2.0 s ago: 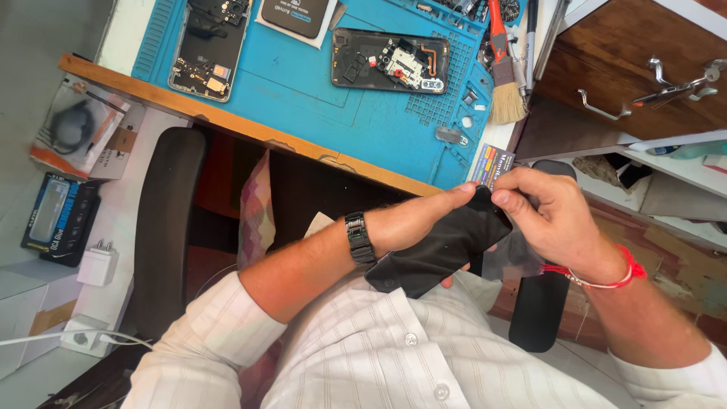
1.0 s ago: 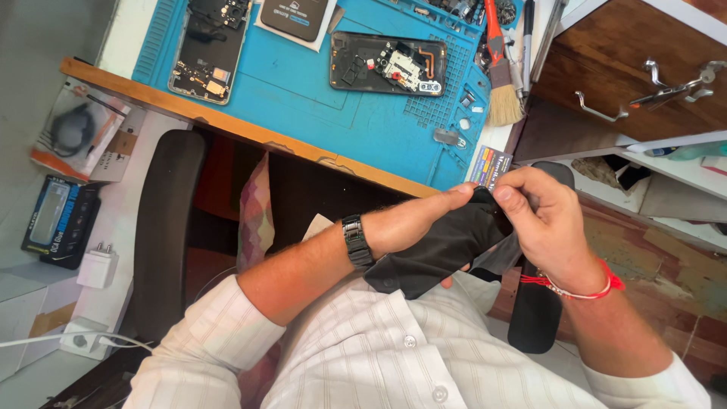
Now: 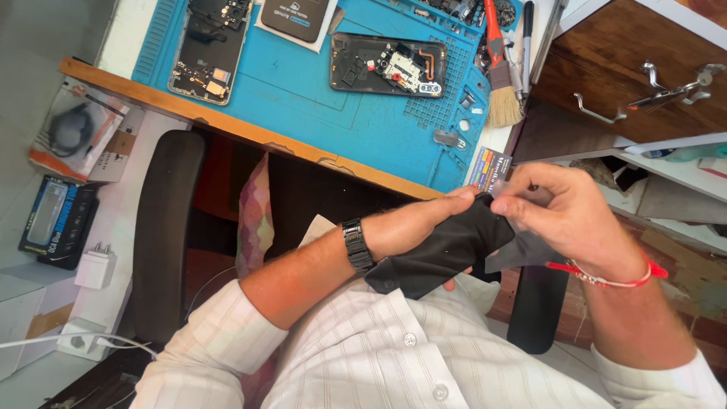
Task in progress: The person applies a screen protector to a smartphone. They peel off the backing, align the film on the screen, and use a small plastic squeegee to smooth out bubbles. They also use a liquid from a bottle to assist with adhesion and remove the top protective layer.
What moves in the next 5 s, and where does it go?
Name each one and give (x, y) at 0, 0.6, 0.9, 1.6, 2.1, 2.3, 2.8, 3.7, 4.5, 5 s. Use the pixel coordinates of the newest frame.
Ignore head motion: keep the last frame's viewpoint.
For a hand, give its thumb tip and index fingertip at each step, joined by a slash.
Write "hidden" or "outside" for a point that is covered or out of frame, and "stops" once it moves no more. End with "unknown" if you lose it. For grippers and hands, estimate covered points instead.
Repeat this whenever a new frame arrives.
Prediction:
clear plastic film: (517, 233) (514, 244) (516, 249) (531, 223) (530, 227) (530, 230) (519, 233) (506, 245) (514, 234) (507, 227)
left hand: (466, 194)/(487, 193) (470, 199)/(496, 209) (470, 192)/(487, 240) (471, 190)/(492, 239) (469, 193)/(491, 231) (471, 197)/(491, 223) (460, 184)/(491, 223) (460, 178)/(491, 222) (472, 184)/(494, 239) (469, 185)/(487, 237)
right hand: (499, 206)/(505, 207) (501, 220)/(507, 222) (497, 207)/(505, 209) (501, 191)/(494, 172) (497, 202)/(498, 203) (503, 210)/(507, 212) (502, 201)/(506, 201) (503, 205)/(508, 201) (500, 196)/(504, 193) (488, 186)/(490, 186)

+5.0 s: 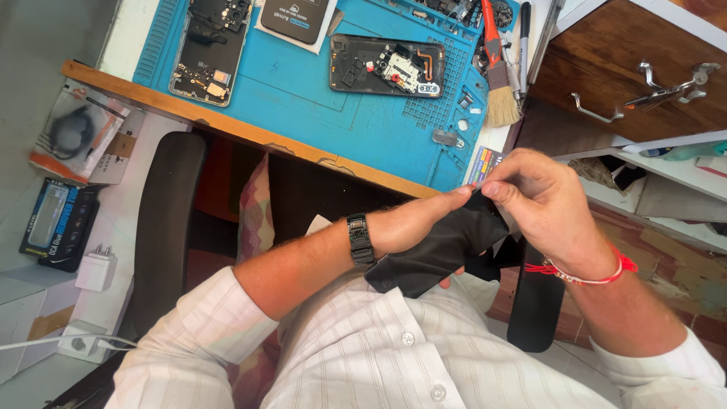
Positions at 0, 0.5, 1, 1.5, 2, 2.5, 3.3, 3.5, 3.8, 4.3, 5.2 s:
black smartphone: (440, 244) (438, 273) (417, 222) (406, 222) (407, 227) (404, 229) (405, 229) (404, 229) (402, 228) (402, 228) (393, 244)
clear plastic film: (505, 227) (519, 205) (533, 182) (515, 156) (520, 133) (546, 136) (540, 155) (540, 162) (533, 187) (515, 189) (486, 157)
left hand: (467, 185)/(485, 238) (488, 222)/(491, 256) (424, 168)/(442, 155) (428, 191)/(422, 158) (430, 199)/(426, 169) (431, 217)/(409, 179) (432, 221)/(415, 176) (430, 220)/(415, 175) (429, 215)/(410, 173) (427, 219)/(412, 173) (405, 199)/(399, 169)
right hand: (486, 187)/(488, 187) (456, 223)/(458, 220) (537, 153)/(574, 104) (538, 187)/(537, 132) (533, 155)/(533, 152) (485, 190)/(490, 182) (474, 196)/(485, 188) (471, 199)/(481, 193) (465, 207)/(472, 202) (449, 208)/(459, 199) (435, 183)/(433, 191)

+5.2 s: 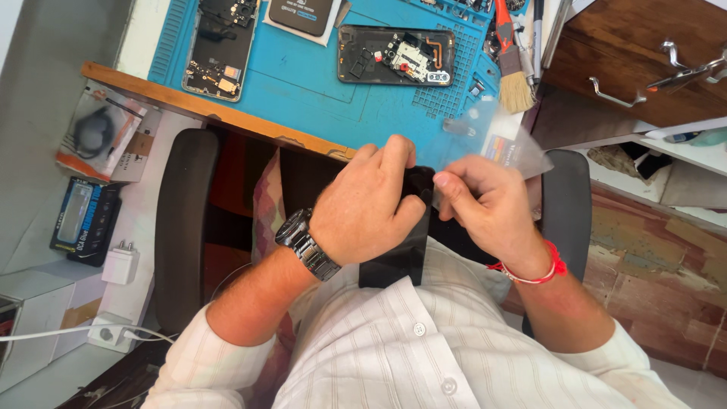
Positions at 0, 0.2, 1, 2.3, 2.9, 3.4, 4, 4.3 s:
black smartphone: (399, 241) (399, 242) (402, 245) (410, 237) (415, 233) (418, 237) (439, 235) (452, 232)
clear plastic film: (493, 150) (482, 158) (480, 186) (456, 187) (469, 156) (476, 169) (471, 159) (468, 149)
left hand: (410, 195)/(403, 164) (411, 196)/(405, 165) (417, 197)/(411, 166) (441, 177)/(436, 166) (440, 162)/(427, 156) (448, 175)/(437, 172) (449, 155)/(437, 157) (445, 153)/(435, 156)
right hand: (441, 178)/(439, 186) (435, 186)/(435, 201) (438, 203)/(433, 216) (442, 231)/(469, 239) (456, 216)/(462, 236) (450, 236)/(467, 255) (473, 216)/(482, 236) (481, 208)/(493, 236)

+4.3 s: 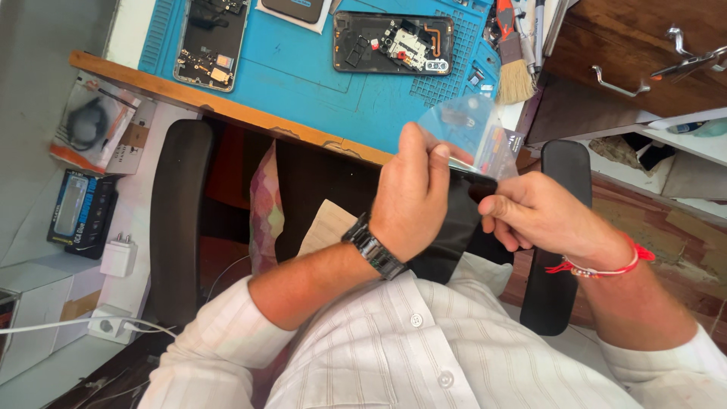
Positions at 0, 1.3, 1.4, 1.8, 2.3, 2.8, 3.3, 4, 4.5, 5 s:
black smartphone: (451, 226) (461, 232) (464, 230) (462, 239) (472, 238) (479, 240) (485, 247) (488, 244) (496, 244) (488, 227)
clear plastic film: (468, 142) (493, 157) (497, 154) (510, 171) (519, 173) (535, 174) (556, 194) (548, 184) (558, 180) (552, 149)
left hand: (444, 146)/(434, 150) (459, 155)/(454, 159) (459, 154)/(457, 158) (477, 178)/(464, 179) (485, 170)/(477, 172) (498, 164)/(488, 170) (520, 186)/(509, 188) (509, 175)/(501, 168) (512, 170)/(512, 174) (507, 139)/(516, 148)
right hand: (481, 202)/(493, 230) (500, 221)/(514, 257) (507, 218)/(515, 254) (496, 246)/(534, 264) (514, 246)/(534, 269) (524, 235)/(534, 269) (531, 261)/(566, 284) (543, 241)/(541, 270) (551, 240)/(547, 266) (555, 197)/(536, 233)

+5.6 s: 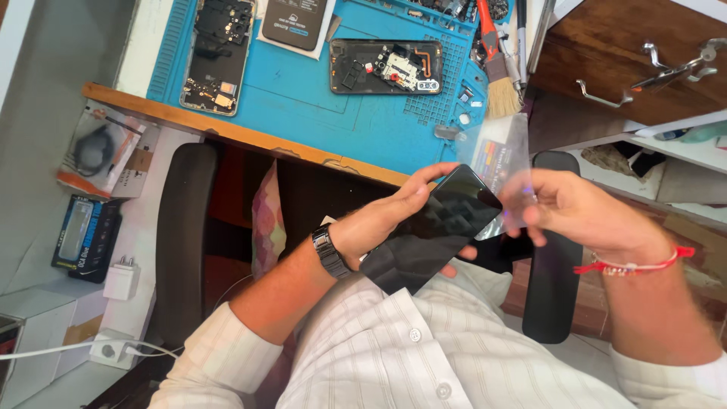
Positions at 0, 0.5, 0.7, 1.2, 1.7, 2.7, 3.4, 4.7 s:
black smartphone: (432, 229) (423, 239) (425, 248) (425, 249) (425, 248) (431, 255) (432, 253) (414, 212)
clear plastic film: (496, 170) (488, 178) (492, 187) (488, 206) (499, 226) (500, 236) (499, 225) (489, 141)
left hand: (421, 185)/(457, 169) (416, 200)/(450, 180) (418, 212)/(451, 193) (419, 215)/(452, 195) (421, 212)/(456, 210) (436, 218)/(457, 215) (440, 212)/(466, 218) (390, 159)/(437, 128)
right hand: (518, 210)/(502, 208) (479, 234)/(482, 246) (484, 256)/(484, 263) (480, 274)/(470, 271) (485, 188)/(469, 170) (471, 192)/(473, 191) (468, 192)/(468, 189) (519, 36)/(496, 33)

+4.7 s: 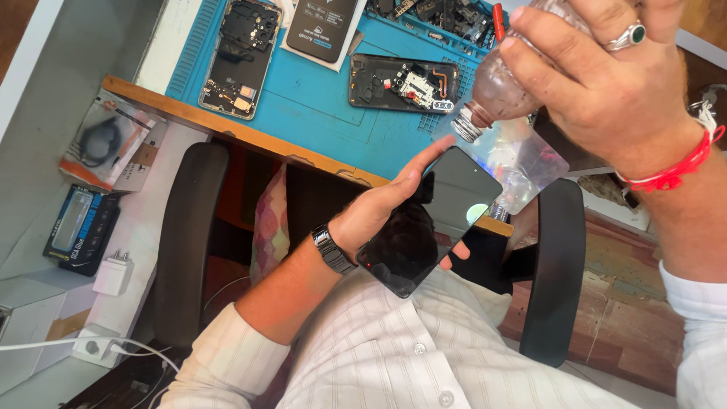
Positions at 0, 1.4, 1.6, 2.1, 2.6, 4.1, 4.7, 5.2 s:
black smartphone: (429, 222) (418, 226) (403, 234) (401, 269) (409, 276) (414, 287) stops
clear plastic film: (509, 157) (492, 152) (476, 171) (479, 218) (491, 239) (501, 269) (498, 266) (515, 280)
pinkish plastic bottle: (525, 66) (713, 14) (710, 19) hidden hidden hidden hidden hidden
left hand: (412, 168)/(455, 141) (402, 189)/(456, 184) (388, 192)/(440, 204) (397, 222)/(447, 247) (411, 234)/(452, 263) (420, 251)/(444, 268) (426, 254)/(450, 273) (428, 261)/(448, 274)
right hand: (545, 58)/(524, 54) (606, 60)/(637, 17) (596, 78)/(623, 38) (524, 158)/(530, 111) (465, 208)/(453, 204) (469, 233)/(461, 232) (464, 235)/(461, 234) (482, 251)/(482, 249)

